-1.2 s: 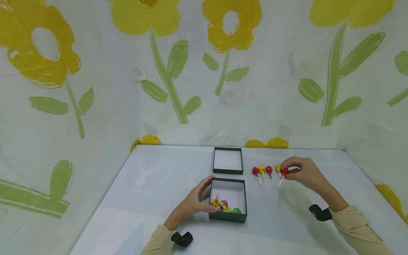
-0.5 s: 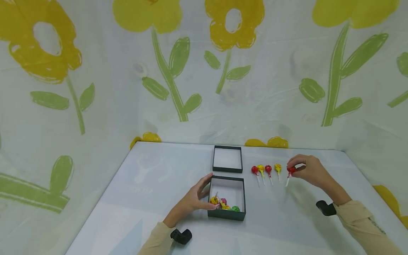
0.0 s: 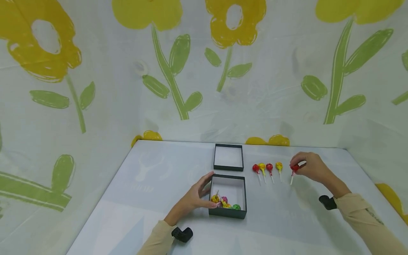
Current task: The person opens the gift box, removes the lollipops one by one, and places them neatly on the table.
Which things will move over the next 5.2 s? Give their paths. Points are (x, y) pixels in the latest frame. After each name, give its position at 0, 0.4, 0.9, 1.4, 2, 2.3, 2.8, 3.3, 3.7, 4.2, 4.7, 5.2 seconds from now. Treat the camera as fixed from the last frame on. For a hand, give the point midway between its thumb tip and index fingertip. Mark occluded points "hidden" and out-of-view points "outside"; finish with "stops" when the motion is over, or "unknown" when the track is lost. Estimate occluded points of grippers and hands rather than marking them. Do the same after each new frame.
right hand: (292, 169) (293, 168) (291, 171) (289, 172) (292, 166) (293, 164) (288, 165) (268, 171) (251, 177) (237, 181) (225, 190) (220, 198)

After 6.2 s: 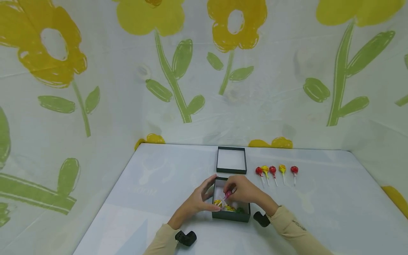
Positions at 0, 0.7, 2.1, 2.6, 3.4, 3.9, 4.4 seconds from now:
pink lollipop: (228, 196) (238, 187) (264, 188) (264, 191) (262, 196) stops
right hand: (224, 197) (235, 187) (261, 188) (260, 191) (259, 197) (259, 197) (261, 199)

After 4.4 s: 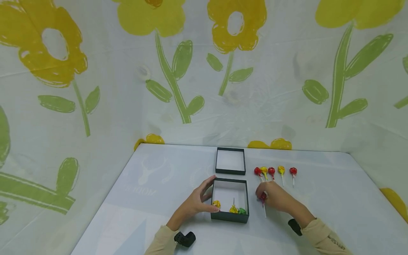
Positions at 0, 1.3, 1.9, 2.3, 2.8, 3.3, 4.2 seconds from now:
right hand: (260, 200) (239, 189) (227, 190) (221, 194) (217, 200) (218, 195) (215, 200)

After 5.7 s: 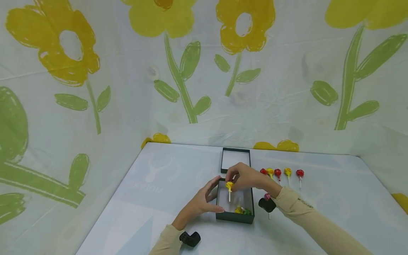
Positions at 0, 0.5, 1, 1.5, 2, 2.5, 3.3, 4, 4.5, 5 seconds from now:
yellow lollipop: (229, 187) (237, 185) (247, 184) (258, 185) (269, 188) (278, 195) (279, 201) stops
right hand: (228, 188) (235, 185) (244, 184) (256, 184) (267, 187) (276, 195) (277, 200) stops

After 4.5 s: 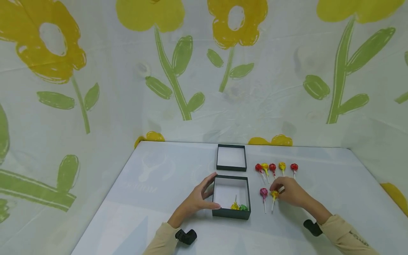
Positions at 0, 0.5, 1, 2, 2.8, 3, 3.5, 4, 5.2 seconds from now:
yellow lollipop: (235, 205) (235, 205) (235, 205) (235, 205) (235, 205) (233, 206) (228, 203) (226, 202) (225, 201)
right hand: (273, 195) (273, 195) (274, 189) (252, 186) (233, 197) (230, 202) (225, 208) (222, 205) (221, 204)

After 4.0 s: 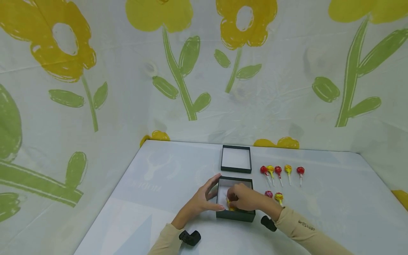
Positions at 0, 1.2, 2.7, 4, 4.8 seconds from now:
yellow lollipop: (230, 203) (230, 202) (247, 184) (274, 184) (287, 189)
right hand: (226, 206) (225, 206) (243, 187) (271, 184) (285, 190)

